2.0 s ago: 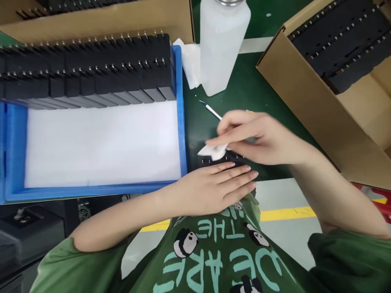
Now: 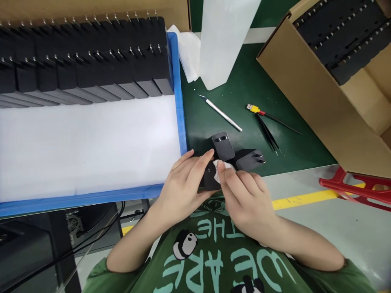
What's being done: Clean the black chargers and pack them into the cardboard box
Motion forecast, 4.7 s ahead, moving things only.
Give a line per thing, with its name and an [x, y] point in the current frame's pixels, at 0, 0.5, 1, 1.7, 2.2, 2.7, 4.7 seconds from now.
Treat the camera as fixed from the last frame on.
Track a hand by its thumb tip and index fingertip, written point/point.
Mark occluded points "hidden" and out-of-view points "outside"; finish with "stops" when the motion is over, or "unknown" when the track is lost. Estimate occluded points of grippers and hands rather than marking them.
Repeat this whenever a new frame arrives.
white cleaning wipe: [221, 168] [227, 175] [221, 162] [218, 201] [353, 287] [345, 259] hidden
black charger: [210, 177] [211, 176] [210, 175] [210, 175] [208, 163] [206, 163] [213, 170]
black charger: [222, 146] [222, 146] [222, 146] [222, 146] [222, 146] [222, 146] [227, 164]
left hand: [218, 182]/[217, 152] [217, 180]/[216, 151] [217, 181]/[216, 152] [217, 180]/[216, 150] [220, 175]/[213, 143] [218, 172]/[209, 141] [223, 174]/[227, 135]
right hand: [229, 185]/[218, 172] [226, 182]/[218, 169] [224, 181]/[215, 172] [243, 209]/[222, 197] [350, 271]/outside [344, 250]/[362, 257] unknown

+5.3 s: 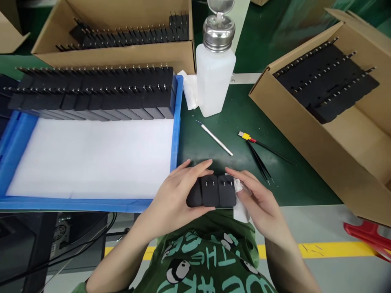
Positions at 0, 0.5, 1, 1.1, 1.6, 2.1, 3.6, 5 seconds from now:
white cleaning wipe: [240, 203] [214, 171] [224, 173] [228, 172] [232, 173] [241, 191] [259, 206] [237, 178]
black charger: [194, 192] [192, 184] [192, 185] [191, 185] [191, 184] [195, 192] [194, 196] hidden
black charger: [210, 190] [207, 183] [210, 184] [210, 184] [209, 182] [209, 191] [210, 190] [213, 199]
left hand: [213, 204]/[214, 161] [221, 223]/[238, 209] [219, 220]/[238, 205] [218, 220]/[237, 205] [218, 217]/[235, 207] [213, 208]/[206, 165] [211, 202]/[211, 178] [222, 196]/[222, 175]
right hand: [239, 187]/[225, 170] [227, 166]/[211, 171] [228, 173]/[221, 185] [238, 171]/[227, 182] [244, 177]/[227, 180] [250, 192]/[242, 187] [262, 217]/[254, 203] unknown

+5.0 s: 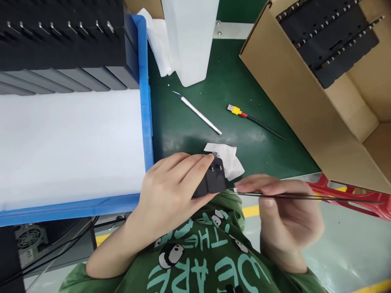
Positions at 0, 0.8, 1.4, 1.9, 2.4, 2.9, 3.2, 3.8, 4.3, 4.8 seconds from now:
white cleaning wipe: [226, 160] [226, 160] [226, 160] [226, 160] [226, 160] [215, 188] [214, 191] [279, 178] [272, 176] [172, 173]
black charger: [216, 176] [216, 176] [217, 176] [216, 176] [216, 176] [214, 168] [214, 170] [214, 178] hidden hidden
stack of three black chargers: hidden hidden hidden hidden hidden hidden hidden hidden [170, 198] [169, 218]
black tweezers: hidden [292, 204] [290, 199] [290, 201] [246, 142] [249, 146] stops
left hand: [212, 182]/[211, 159] [212, 184]/[210, 159] [212, 184]/[211, 159] [213, 184]/[212, 159] [217, 186]/[214, 160] [212, 182]/[215, 160] [207, 180]/[211, 160] [206, 196]/[202, 152] [191, 220]/[169, 153] [102, 190]/[181, 170]

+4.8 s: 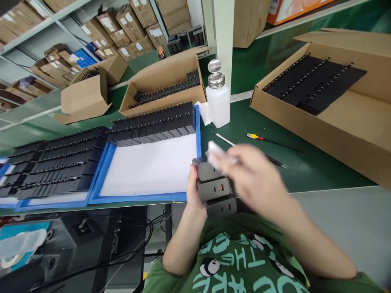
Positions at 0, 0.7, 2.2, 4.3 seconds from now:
white cleaning wipe: [216, 155] [248, 158] [252, 158] [245, 153]
black charger: hidden hidden [253, 184] [244, 180]
left hand: [193, 162]/[218, 168] [213, 178]/[217, 167] [230, 197]/[223, 157] unknown
right hand: [231, 166]/[216, 166] [263, 169]/[248, 154] [248, 195]/[250, 171] [253, 162]/[246, 154]

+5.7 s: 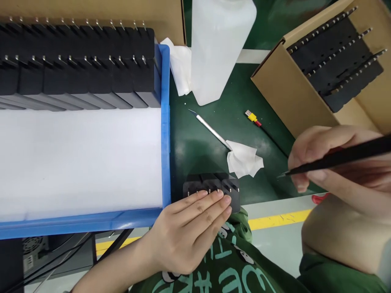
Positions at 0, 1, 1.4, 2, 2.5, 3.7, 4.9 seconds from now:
black tweezers: [342, 157] [268, 148] [270, 149] [269, 148] [269, 148] [265, 145] [264, 149]
left hand: [211, 225]/[229, 211] [216, 224]/[230, 209] [218, 223]/[230, 210] [216, 225]/[230, 210] [215, 225]/[230, 210] [219, 220]/[230, 210] [219, 220]/[229, 209]
right hand: [292, 168]/[298, 163] [233, 170]/[229, 173] [232, 172]/[230, 177] [231, 173]/[228, 176] [232, 173]/[228, 176] [227, 169]/[225, 174] [224, 172]/[221, 176]

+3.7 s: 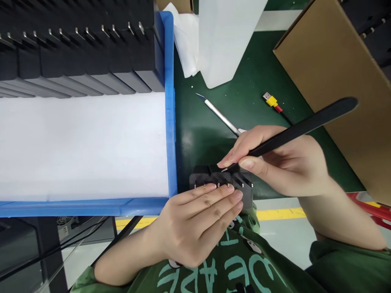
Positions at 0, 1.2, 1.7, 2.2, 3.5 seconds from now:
black charger: [199, 178] [200, 179] [199, 181] [197, 197] [199, 193]
black charger: [221, 177] [221, 178] [220, 180] [218, 195] hidden
black charger: [244, 190] [244, 190] [242, 194] [240, 196] hidden
black tweezers: [293, 133] [290, 138] [264, 143] hidden [290, 162]
left hand: [228, 216]/[240, 205] [228, 216]/[240, 205] [228, 218]/[240, 206] [196, 210]/[202, 209] [130, 213]/[136, 201]
right hand: [240, 161]/[238, 168] [236, 165]/[232, 169] [216, 169]/[210, 173] [299, 122]/[291, 120] [192, 225]/[201, 169]

